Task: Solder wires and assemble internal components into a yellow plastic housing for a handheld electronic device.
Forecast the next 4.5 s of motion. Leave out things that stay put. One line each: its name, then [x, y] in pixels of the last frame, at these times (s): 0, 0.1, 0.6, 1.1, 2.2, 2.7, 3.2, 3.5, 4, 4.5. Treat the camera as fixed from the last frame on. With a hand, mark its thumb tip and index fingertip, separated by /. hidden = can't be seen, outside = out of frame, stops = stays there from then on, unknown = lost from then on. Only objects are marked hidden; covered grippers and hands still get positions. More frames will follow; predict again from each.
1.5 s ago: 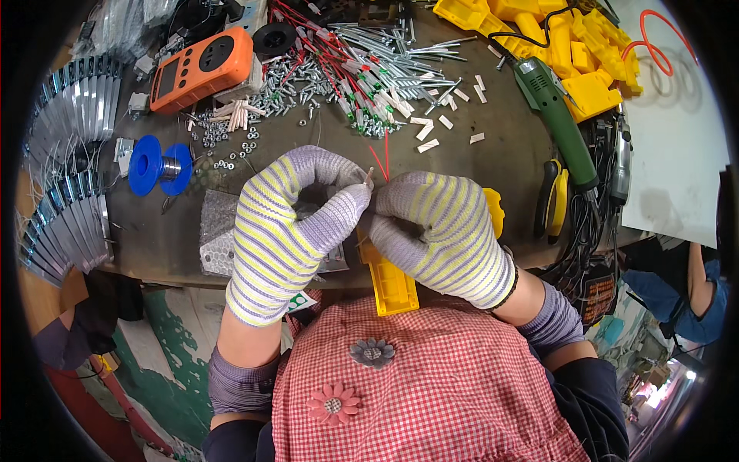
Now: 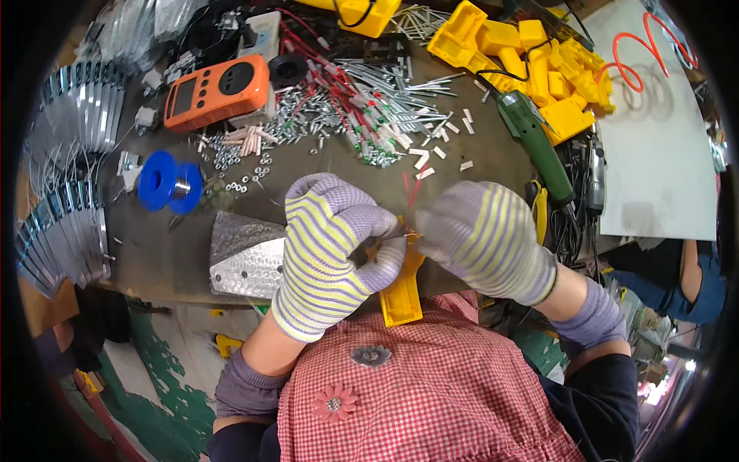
black power cord: hidden hidden hidden hidden hidden hidden hidden hidden [564, 236] [580, 199]
small white insulating sleeve: [398, 236] [400, 236] [406, 235] [397, 224] [396, 232] [392, 232] [403, 225] [394, 223] [381, 221] [381, 218]
thin red lead wire: [408, 193] [408, 193] [408, 193] [408, 193] [414, 228] [415, 230] [392, 223] [379, 219] [378, 213] [380, 208]
left hand: [385, 241]/[385, 233] [380, 241]/[377, 230] [377, 245]/[376, 236] [377, 239]/[371, 232] [384, 247]/[378, 232] [381, 247]/[379, 230] [379, 244]/[376, 223] [350, 234]/[356, 228] [340, 227]/[344, 224] [341, 224]/[351, 215]
right hand: [416, 242]/[430, 220] [407, 250]/[422, 231] [417, 240]/[418, 256] [420, 151]/[411, 137] [424, 228]/[415, 215] [423, 236]/[409, 221] [415, 225]/[410, 205] [418, 214]/[422, 204] [581, 241]/[593, 218] [631, 206]/[624, 188]

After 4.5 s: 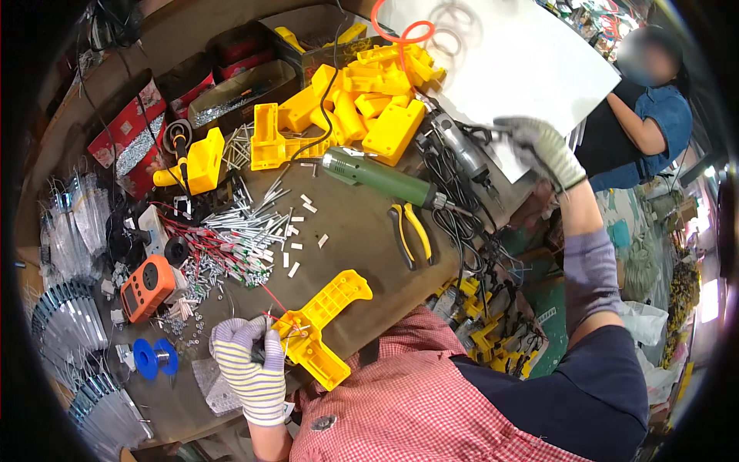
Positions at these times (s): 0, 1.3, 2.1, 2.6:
black power cord: [464, 173] [301, 229] [295, 240] [272, 238]
small white insulating sleeve: [270, 322] [261, 339] [261, 339] hidden
thin red lead wire: [271, 314] [266, 332] [266, 332] hidden
left hand: [264, 335]/[262, 327] [189, 312]/[182, 308] [227, 327]/[225, 322] [269, 334]/[257, 318]
right hand: [514, 137]/[499, 127] [380, 296]/[359, 283] [340, 308]/[340, 295] [280, 326]/[278, 311]

